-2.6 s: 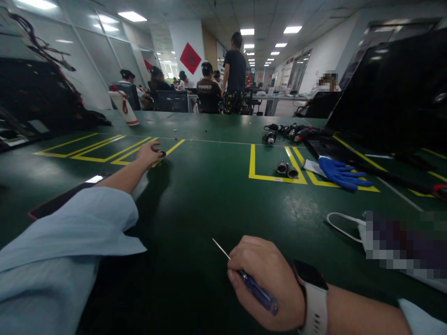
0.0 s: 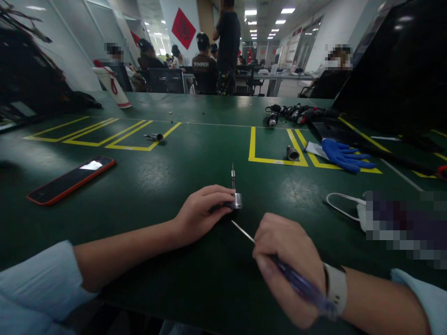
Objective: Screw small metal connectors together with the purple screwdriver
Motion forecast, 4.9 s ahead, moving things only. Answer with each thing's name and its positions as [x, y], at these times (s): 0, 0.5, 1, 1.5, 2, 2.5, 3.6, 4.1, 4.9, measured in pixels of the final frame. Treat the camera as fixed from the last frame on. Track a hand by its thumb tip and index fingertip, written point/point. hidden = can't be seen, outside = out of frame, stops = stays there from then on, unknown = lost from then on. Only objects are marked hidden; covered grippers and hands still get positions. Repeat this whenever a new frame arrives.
purple screwdriver: [286, 271] [284, 213] [282, 214] [281, 214] [276, 215] [278, 219] [274, 209] [268, 228] [260, 245]
small metal connector: [236, 199] [232, 199] [236, 202] [231, 197] [226, 192] [231, 198] [219, 192] [220, 198] [220, 202]
left hand: [228, 209]/[237, 202] [226, 208]/[232, 204] [228, 220]/[232, 220] [222, 207]/[224, 209] [225, 196]/[216, 190] [222, 212]/[229, 214] [222, 197]/[225, 181] [224, 204]/[226, 187] [228, 206]/[230, 193]
right hand: [260, 254]/[256, 272] [264, 206]/[265, 220] [262, 207]/[264, 223] [261, 207]/[263, 221] [256, 207]/[255, 219] [257, 212]/[257, 226] [258, 208]/[260, 221] [247, 220]/[243, 233] [239, 236]/[234, 244]

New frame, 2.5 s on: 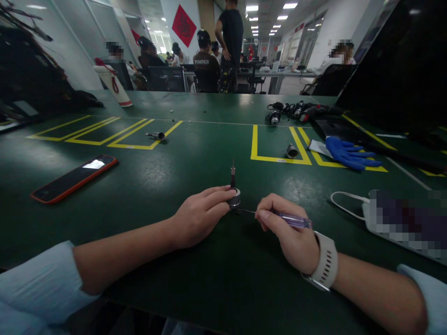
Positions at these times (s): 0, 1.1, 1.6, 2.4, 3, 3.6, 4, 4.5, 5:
purple screwdriver: [282, 218] [278, 208] [273, 228] [264, 245] [264, 245] [260, 253] [263, 257] [265, 259] [269, 212]
small metal connector: [234, 196] [224, 191] [225, 197] [225, 200] [225, 203] [226, 205] [226, 205] [226, 207] [214, 187]
left hand: [224, 210]/[232, 213] [224, 195]/[227, 179] [226, 203]/[229, 186] [230, 205]/[233, 191] [229, 207]/[234, 192] [229, 208]/[237, 195] [230, 207]/[237, 195] [230, 208]/[236, 198] [220, 192]/[223, 177]
right hand: [261, 211]/[261, 225] [261, 207]/[263, 220] [251, 220]/[247, 232] [243, 235]/[238, 244] [243, 236]/[238, 245] [239, 241]/[234, 250] [241, 243]/[237, 255] [242, 242]/[236, 254] [253, 209]/[252, 224]

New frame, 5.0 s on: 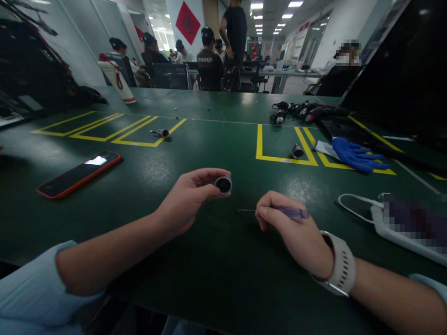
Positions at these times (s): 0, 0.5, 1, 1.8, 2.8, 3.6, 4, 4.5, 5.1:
purple screwdriver: [280, 212] [275, 213] [289, 208] [271, 230] [268, 247] stops
small metal connector: [223, 185] [225, 186] [230, 186] [232, 197] stops
left hand: [229, 190]/[232, 175] [232, 192]/[233, 176] [236, 194]/[236, 176] [238, 201]/[240, 188] [238, 198]/[240, 189] [238, 198]/[238, 190] [238, 198]/[238, 189] [237, 195]/[238, 185] [235, 196]/[238, 189]
right hand: [263, 208]/[262, 224] [258, 209]/[259, 224] [267, 203]/[266, 217] [252, 223]/[246, 232] [250, 231]/[242, 239] [249, 231]/[242, 238] [252, 228]/[244, 236] [251, 230]/[241, 236] [248, 234]/[239, 240]

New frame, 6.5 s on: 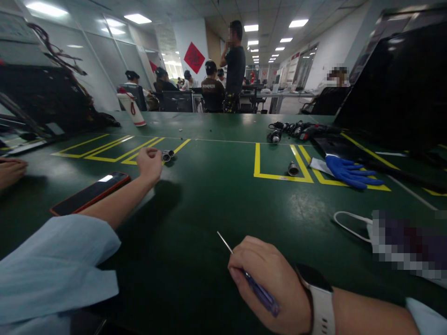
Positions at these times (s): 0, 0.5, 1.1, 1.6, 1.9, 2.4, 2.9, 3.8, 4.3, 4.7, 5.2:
purple screwdriver: [253, 284] [262, 283] [258, 300] [266, 286] [279, 230] [282, 232] [279, 230] [279, 237] [279, 237] [282, 232] [268, 264]
small metal connector: [293, 168] [295, 169] [272, 212] [236, 216] [231, 212] [228, 206] [228, 209] [232, 210] [229, 211] [225, 211] [224, 219]
left hand: [163, 151]/[161, 150] [289, 176]/[292, 162] [269, 218]/[274, 210] [228, 230]/[240, 223] [223, 226]/[238, 222] [225, 214]/[234, 209] [227, 213]/[232, 199] [222, 222]/[238, 218] [228, 218]/[233, 199] [227, 216]/[231, 200] [231, 226]/[235, 211]
right hand: [237, 274]/[232, 282] [252, 302]/[243, 300] [249, 310]/[238, 312] [249, 270]/[243, 279] [261, 224]/[258, 234] [263, 214]/[264, 242] [261, 214]/[260, 239] [258, 220]/[263, 251] [253, 223]/[267, 256] [265, 217]/[266, 246] [246, 248]/[244, 266]

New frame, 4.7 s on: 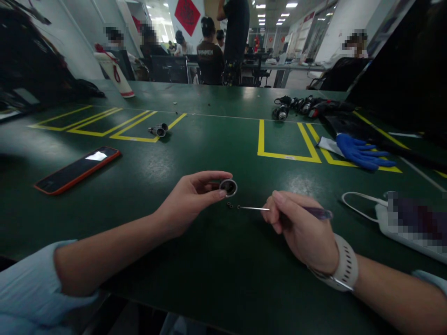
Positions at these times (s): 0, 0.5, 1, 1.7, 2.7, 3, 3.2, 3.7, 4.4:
purple screwdriver: [292, 211] [276, 244] [271, 257] [267, 214] [272, 230] [267, 237] [265, 240] [263, 245] [267, 204]
small metal connector: [228, 187] [229, 197] [228, 200] [222, 187] [227, 193] [226, 194] [225, 197] [225, 196] [216, 183]
left hand: [229, 194]/[233, 177] [233, 204]/[237, 189] [231, 201]/[235, 194] [223, 191]/[228, 177] [231, 200]/[234, 182] [232, 200]/[233, 184] [230, 200]/[233, 187] [229, 199]/[232, 189] [221, 185]/[222, 172]
right hand: [272, 195]/[272, 225] [252, 228]/[248, 246] [246, 237]/[246, 256] [246, 202]/[249, 228] [246, 216]/[245, 237] [240, 225]/[241, 243] [237, 227]/[240, 244] [235, 232]/[240, 249] [248, 190]/[249, 215]

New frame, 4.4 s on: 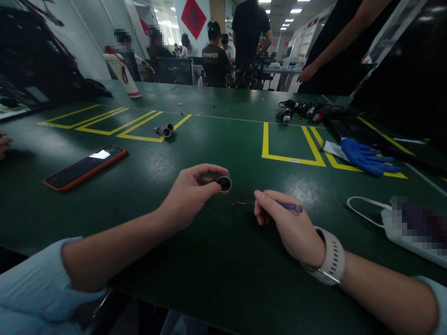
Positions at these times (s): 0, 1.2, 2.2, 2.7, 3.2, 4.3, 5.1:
purple screwdriver: [274, 206] [274, 217] [269, 229] [267, 221] [263, 214] [260, 210] [286, 205]
small metal connector: [168, 128] [168, 128] [168, 128] [168, 128] [168, 128] hidden [209, 146]
small metal connector: [223, 183] [231, 189] [228, 194] [173, 142] [152, 133] hidden [130, 134]
left hand: [229, 185]/[230, 173] [235, 191]/[236, 178] [231, 190]/[239, 183] [176, 144]/[175, 133] [156, 126]/[153, 126] unknown
right hand: [256, 191]/[255, 216] [250, 206]/[250, 224] [247, 216]/[245, 233] [245, 210]/[247, 233] [243, 202]/[245, 226] [240, 200]/[242, 223] [266, 189]/[263, 204]

